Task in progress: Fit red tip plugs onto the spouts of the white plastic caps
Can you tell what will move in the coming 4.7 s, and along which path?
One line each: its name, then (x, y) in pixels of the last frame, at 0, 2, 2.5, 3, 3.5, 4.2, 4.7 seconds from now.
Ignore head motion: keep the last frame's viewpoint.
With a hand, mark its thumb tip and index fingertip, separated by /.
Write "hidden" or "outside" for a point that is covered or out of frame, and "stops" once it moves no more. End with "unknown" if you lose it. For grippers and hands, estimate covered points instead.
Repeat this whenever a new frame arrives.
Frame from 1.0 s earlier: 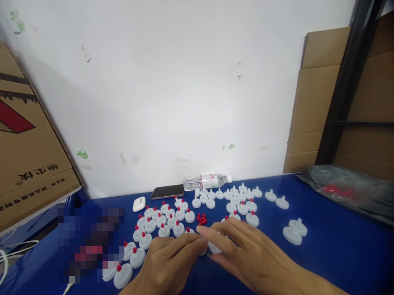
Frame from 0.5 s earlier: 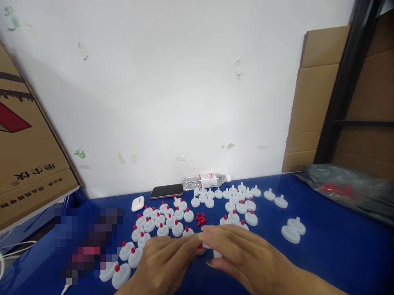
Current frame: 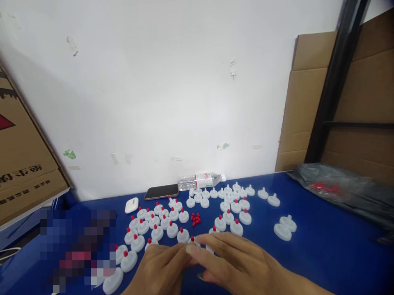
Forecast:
white plastic spout cap: (206, 252) (215, 212) stops
white plastic spout cap: (283, 232) (271, 230) (236, 240) (212, 251) (207, 257) (207, 253) (203, 256)
red tip plug: hidden hidden hidden hidden (192, 257) (194, 253) (214, 216)
right hand: (206, 269)/(193, 253) (286, 237)/(271, 227) (244, 247)/(238, 238) (217, 268)/(209, 250) (205, 280)/(196, 249) (208, 268)/(198, 243) (204, 268)/(194, 249)

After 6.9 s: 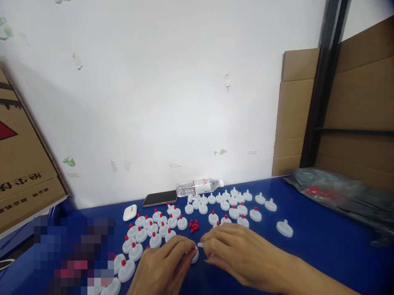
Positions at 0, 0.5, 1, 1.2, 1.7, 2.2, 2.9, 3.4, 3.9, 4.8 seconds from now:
white plastic spout cap: (205, 245) (206, 246) (208, 263) (210, 258) (220, 199) (221, 212) stops
white plastic spout cap: (284, 229) (284, 229) (284, 229) (284, 229) (284, 229) (284, 229) (285, 228) (264, 204) (253, 199) (208, 247)
red tip plug: (195, 247) (197, 250) (210, 222) (214, 213) (223, 193) (222, 198) (221, 206) stops
left hand: (187, 250)/(195, 249) (193, 253)/(197, 253) (200, 264)/(196, 280) (199, 259)/(197, 277) (179, 247)/(173, 264) (180, 257)/(181, 265) (177, 257)/(176, 269) (172, 255)/(171, 266) (167, 269)/(175, 277) (181, 240)/(188, 239)
right hand: (209, 260)/(204, 258) (211, 256)/(206, 257) (215, 262)/(218, 282) (211, 262)/(216, 279) (224, 209)/(219, 199) (220, 222)/(217, 209) (288, 228)/(280, 223) (270, 204)/(264, 206) (253, 197)/(250, 194) (204, 261)/(199, 237)

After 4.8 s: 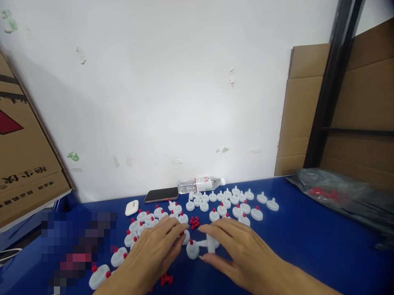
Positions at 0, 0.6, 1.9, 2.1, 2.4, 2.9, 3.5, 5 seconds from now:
white plastic spout cap: (209, 243) (211, 242) (225, 198) (233, 199) (233, 204) (234, 210) (231, 213) (231, 213)
white plastic spout cap: (273, 205) (273, 205) (273, 205) (273, 205) (273, 205) (273, 205) (273, 205) (219, 221)
red tip plug: hidden (197, 243) hidden hidden (227, 202) (233, 203) (231, 207) (231, 207)
left hand: (181, 236)/(189, 235) (195, 243)/(204, 240) (176, 251)/(173, 263) (182, 262)/(175, 272) (186, 259)/(178, 274) (186, 251)/(179, 268) (196, 254)/(180, 265) (189, 245)/(195, 236)
right hand: (205, 257)/(199, 233) (209, 252)/(200, 231) (231, 204)/(221, 204) (232, 198)/(226, 198) (231, 203)/(227, 202) (233, 205)/(232, 208) (231, 199)/(231, 200) (217, 225)/(212, 216)

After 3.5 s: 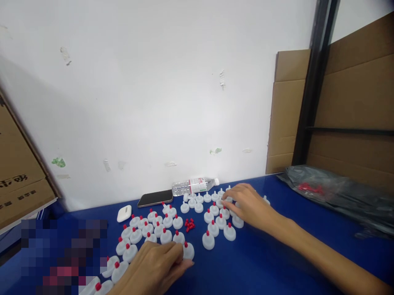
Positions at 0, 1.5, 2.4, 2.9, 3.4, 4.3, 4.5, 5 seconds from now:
white plastic spout cap: (266, 201) (212, 222) (200, 251) (200, 264) (200, 268) (238, 191) (247, 189) (248, 202)
red tip plug: hidden (184, 244) (187, 254) (186, 264) (208, 225) (230, 187) (241, 185) hidden
left hand: (190, 257)/(174, 269) (183, 248)/(189, 239) (186, 258)/(193, 248) (189, 271)/(194, 259) (188, 268)/(192, 277) outside/(164, 288) (160, 288)/(168, 282) (153, 289)/(159, 278)
right hand: (225, 199)/(225, 200) (211, 226)/(206, 217) (199, 264)/(191, 241) (202, 287)/(194, 257) (199, 288)/(192, 263) (236, 190)/(233, 189) (246, 187)/(244, 188) (252, 195)/(254, 198)

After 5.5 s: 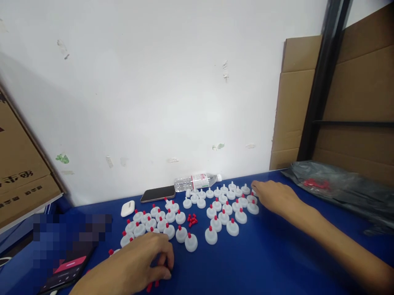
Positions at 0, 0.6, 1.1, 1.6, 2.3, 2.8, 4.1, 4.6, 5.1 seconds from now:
white plastic spout cap: (256, 192) (255, 190) (239, 186) (223, 194) (205, 240) (204, 242) (204, 259) (234, 190) (261, 182)
red tip plug: hidden hidden hidden hidden (193, 240) (192, 244) hidden (225, 187) (257, 177)
left hand: (166, 275)/(170, 272) (177, 255)/(176, 261) (161, 257)/(165, 256) (169, 259)/(172, 258) (190, 241)/(199, 242) (191, 246)/(199, 242) unknown
right hand: (256, 194)/(259, 193) (251, 188)/(256, 187) (236, 184)/(234, 179) (227, 198)/(219, 196) (215, 242)/(200, 244) (210, 249)/(200, 249) (204, 280)/(197, 273) (230, 192)/(224, 187) (255, 181)/(258, 180)

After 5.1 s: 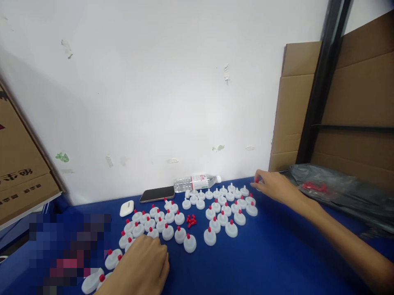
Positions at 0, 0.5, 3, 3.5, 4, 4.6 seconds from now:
white plastic spout cap: (260, 184) (256, 195) (257, 195) (257, 195) (257, 195) hidden
white plastic spout cap: (244, 191) (244, 191) (208, 250) (204, 266) (197, 276) (244, 175)
red tip plug: (256, 179) (257, 187) (257, 189) (257, 189) (257, 189) hidden
right hand: (254, 183)/(257, 182) (247, 188)/(253, 190) (206, 261)/(195, 247) (213, 283)/(206, 280) (207, 293)/(200, 287) (241, 175)/(239, 176)

